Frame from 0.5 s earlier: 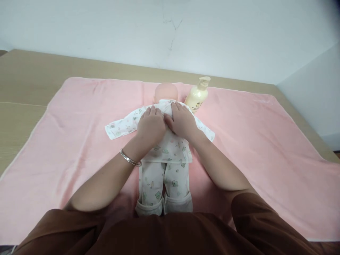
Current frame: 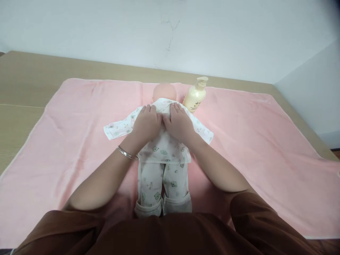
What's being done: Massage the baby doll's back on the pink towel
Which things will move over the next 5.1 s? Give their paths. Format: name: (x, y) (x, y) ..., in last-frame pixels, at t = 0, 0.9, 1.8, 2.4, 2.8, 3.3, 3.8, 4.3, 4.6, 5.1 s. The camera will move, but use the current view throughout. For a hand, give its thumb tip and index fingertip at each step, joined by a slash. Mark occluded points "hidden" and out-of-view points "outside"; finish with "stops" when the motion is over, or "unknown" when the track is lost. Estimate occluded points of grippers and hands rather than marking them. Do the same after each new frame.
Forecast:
left hand: (160, 114)/(159, 114) (157, 119)/(156, 124) unknown
right hand: (164, 115)/(171, 105) (166, 112)/(170, 106) (163, 115)/(161, 102) (157, 123)/(154, 112) (157, 123)/(154, 110) (180, 100)/(181, 71) (188, 96)/(193, 71) (187, 99)/(190, 74) (184, 96)/(193, 72) (185, 97)/(192, 75)

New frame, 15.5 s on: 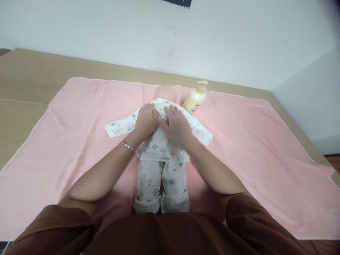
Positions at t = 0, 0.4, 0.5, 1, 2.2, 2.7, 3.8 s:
left hand: (153, 111)/(156, 108) (159, 115)/(158, 107) (163, 117)/(161, 108) (163, 120)/(163, 112) (165, 120)/(162, 111) (163, 116)/(161, 108) (160, 111)/(162, 106)
right hand: (165, 120)/(166, 107) (169, 112)/(172, 103) (170, 113)/(172, 105) (169, 117)/(169, 109) (171, 112)/(171, 106) (168, 115)/(166, 107) (167, 113)/(168, 104)

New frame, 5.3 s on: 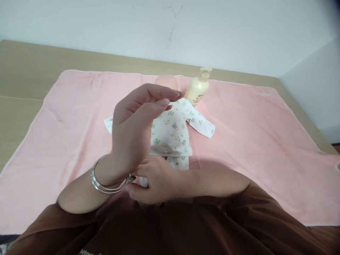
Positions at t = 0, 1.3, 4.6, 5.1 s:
left hand: (158, 100)/(180, 98) (190, 131)/(191, 133) (182, 163)/(189, 155) (188, 100)/(187, 97)

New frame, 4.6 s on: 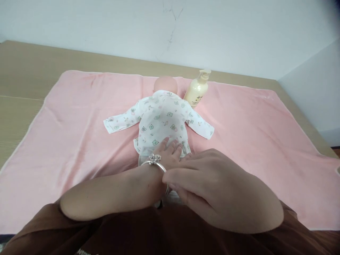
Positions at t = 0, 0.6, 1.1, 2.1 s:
left hand: (181, 164)/(188, 156) (188, 102)/(187, 99) (193, 74)/(193, 74) (154, 95)/(164, 93)
right hand: (179, 177)/(181, 194) (205, 77)/(211, 62) (196, 82)/(199, 70) (197, 85)/(201, 72)

